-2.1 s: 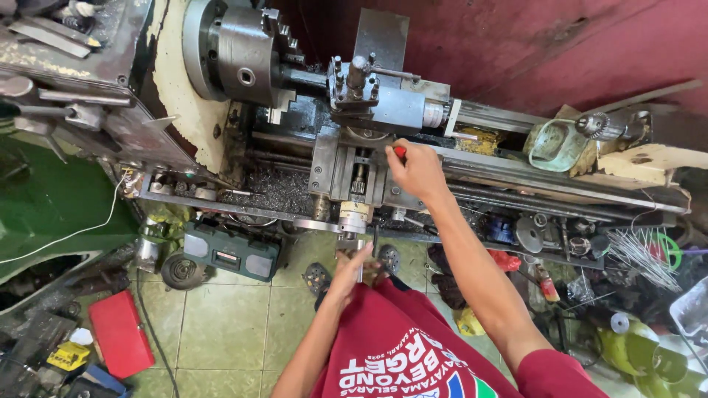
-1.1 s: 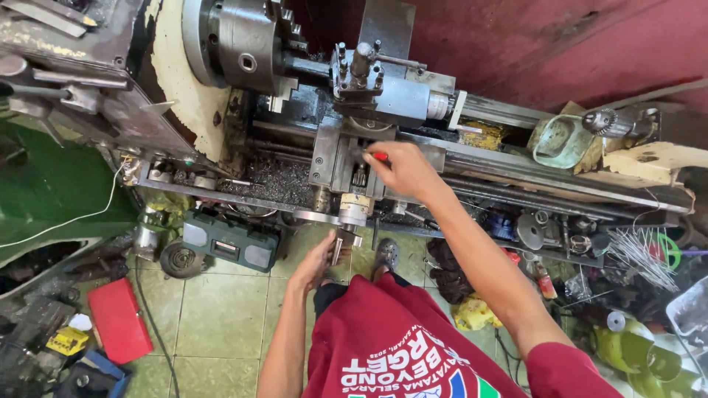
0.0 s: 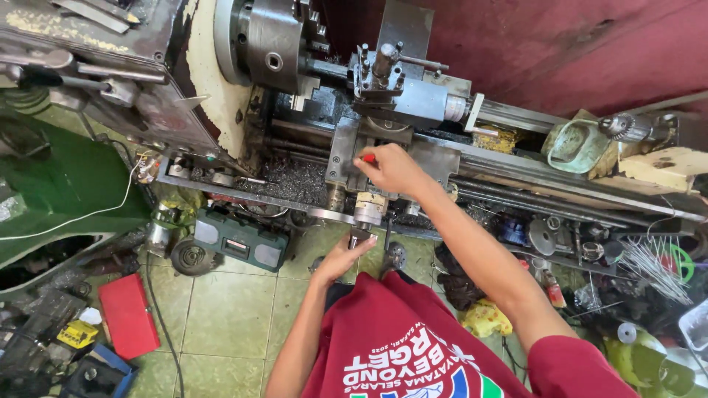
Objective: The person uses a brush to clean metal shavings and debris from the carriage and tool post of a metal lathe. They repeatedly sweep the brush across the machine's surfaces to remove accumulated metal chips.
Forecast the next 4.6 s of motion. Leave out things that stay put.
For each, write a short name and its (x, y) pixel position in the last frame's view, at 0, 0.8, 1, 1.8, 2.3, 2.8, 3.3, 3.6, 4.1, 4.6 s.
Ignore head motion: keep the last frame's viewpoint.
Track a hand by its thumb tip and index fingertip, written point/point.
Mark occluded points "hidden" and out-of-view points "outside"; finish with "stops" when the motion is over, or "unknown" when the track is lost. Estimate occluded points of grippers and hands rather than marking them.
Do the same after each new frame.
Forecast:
red-tipped paintbrush: (368, 158) (386, 145) (385, 154) (388, 156) (379, 171) (382, 143) (359, 158) (364, 161) (363, 160) (389, 154)
right hand: (358, 162)/(358, 159) (374, 150)/(372, 144) (374, 158)/(376, 160) (377, 161)/(376, 154) (371, 183)/(369, 177) (369, 151)/(368, 149) (351, 166)/(357, 171) (355, 165)/(356, 164) (357, 166)/(358, 167) (378, 156)/(378, 153)

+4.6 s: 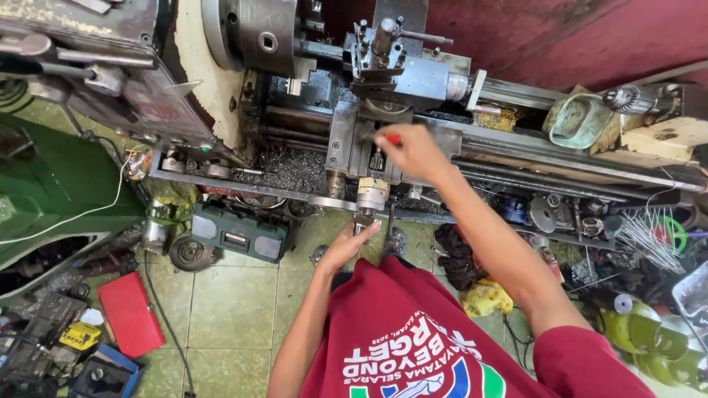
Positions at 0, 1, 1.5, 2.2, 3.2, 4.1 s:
red-tipped paintbrush: (387, 139) (407, 160) (416, 139) (429, 151) (432, 153) (435, 134)
right hand: (377, 142)/(376, 139) (402, 160)/(396, 159) (408, 148)/(404, 148) (429, 148)/(423, 151) (446, 138)/(438, 146) (448, 128)/(435, 140)

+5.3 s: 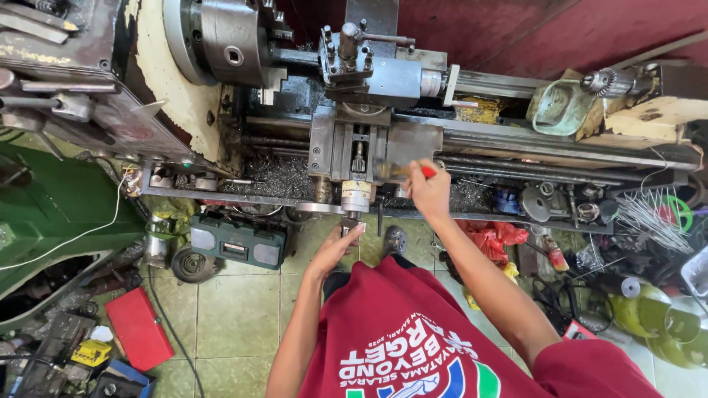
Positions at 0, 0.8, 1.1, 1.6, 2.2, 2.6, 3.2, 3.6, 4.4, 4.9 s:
red-tipped paintbrush: (406, 171) (412, 142) (406, 172) (390, 144) (347, 151) (340, 138) (346, 133) (354, 136) (364, 139) (384, 134)
left hand: (366, 227)/(350, 228) (365, 228)/(347, 227) (366, 228)/(349, 227) (365, 228)/(350, 228) (365, 226)/(352, 227) (327, 217)/(383, 230) (381, 238)/(382, 246) (351, 239)/(343, 259) (360, 238)/(357, 238) (354, 243)/(352, 256)
right hand: (415, 162)/(406, 170) (419, 139)/(409, 148) (418, 162)/(408, 172) (382, 143)/(381, 150) (338, 161)/(338, 155) (332, 145)/(334, 141) (335, 145)/(338, 145) (343, 144)/(343, 142) (357, 150)/(360, 153) (372, 145)/(378, 153)

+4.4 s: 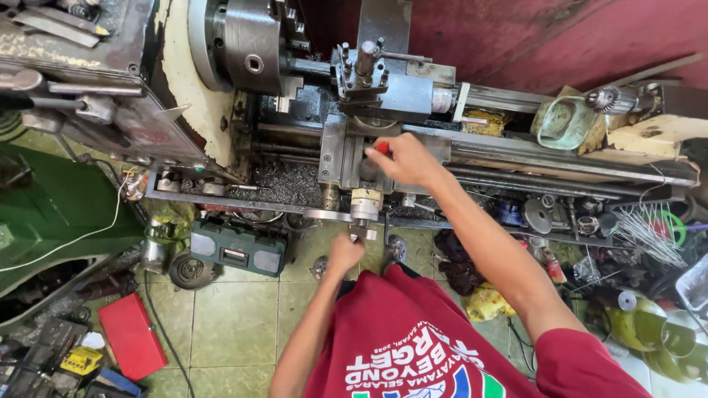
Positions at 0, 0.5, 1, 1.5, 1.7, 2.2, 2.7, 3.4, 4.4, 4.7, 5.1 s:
red-tipped paintbrush: (378, 148) (399, 144) (405, 154) (373, 154) (380, 147) (370, 157) (366, 160) (362, 167) (373, 156) (376, 159) (378, 161)
left hand: (367, 246)/(364, 246) (362, 251)/(359, 264) (359, 250)/(350, 262) (367, 249)/(365, 261) (373, 253)/(369, 262) (359, 247)/(355, 255) (363, 247)/(352, 261) (367, 248)/(361, 254) (392, 239)/(383, 253) (372, 244)/(365, 251) (363, 245)/(353, 260)
right hand: (372, 158)/(374, 162) (387, 154)/(391, 162) (394, 160)/(394, 163) (363, 161)/(367, 168) (368, 156)/(366, 154) (361, 164)/(360, 165) (357, 167)/(357, 166) (352, 171)/(351, 168) (361, 168)/(360, 166) (362, 170)/(363, 170) (367, 166)/(365, 168)

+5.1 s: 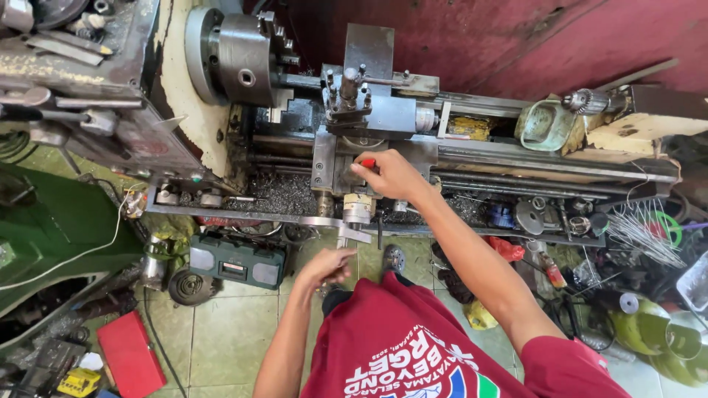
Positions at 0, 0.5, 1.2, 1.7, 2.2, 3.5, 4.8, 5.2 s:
red-tipped paintbrush: (365, 164) (360, 165) (363, 167) (394, 158) (389, 164) (489, 129) (424, 49) (416, 42)
cross-slide crank handle with dial: (353, 234) (354, 232) (357, 234) (357, 231) (353, 236) (366, 226) stops
left hand: (357, 249)/(347, 264) (371, 251)/(366, 265) (387, 243)/(375, 256) (378, 254)/(348, 251) (360, 248)/(370, 240) (450, 137)/(462, 143) (404, 64)/(390, 82) (404, 51)/(392, 73)
right hand: (354, 169)/(353, 171) (349, 173)/(348, 176) (352, 175)/(352, 174) (403, 150)/(391, 153) (401, 156)/(389, 156) (507, 135)/(497, 125) (435, 149)/(443, 154) (437, 140)/(443, 141)

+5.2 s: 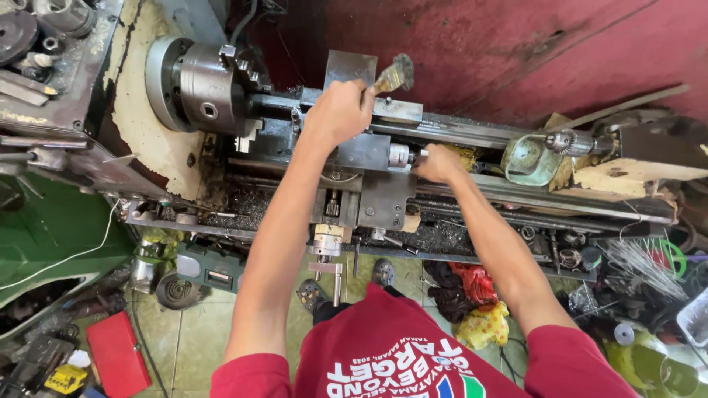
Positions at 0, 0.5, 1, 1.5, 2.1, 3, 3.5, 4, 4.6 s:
red-tipped paintbrush: (385, 81) (388, 79) (388, 87) (391, 83) (397, 81) (401, 79) (402, 80) stops
compound slide crank handle: (418, 157) (421, 157) (422, 158) (425, 156) (431, 159) (436, 158) (435, 156) (440, 154) (437, 160)
left hand: (371, 89)/(361, 109) (373, 87)/(363, 106) (375, 91)/(366, 111) (378, 90)/(369, 109) (381, 89)/(373, 104) (385, 89)/(378, 105) (388, 90)/(380, 106) stops
right hand: (417, 170)/(424, 171) (430, 176)/(434, 186) (435, 176)/(435, 180) (434, 174)/(438, 178) (445, 152)/(442, 146) (450, 152)/(447, 149) (455, 152)/(452, 149) (455, 158)/(456, 155) (447, 180)/(454, 175)

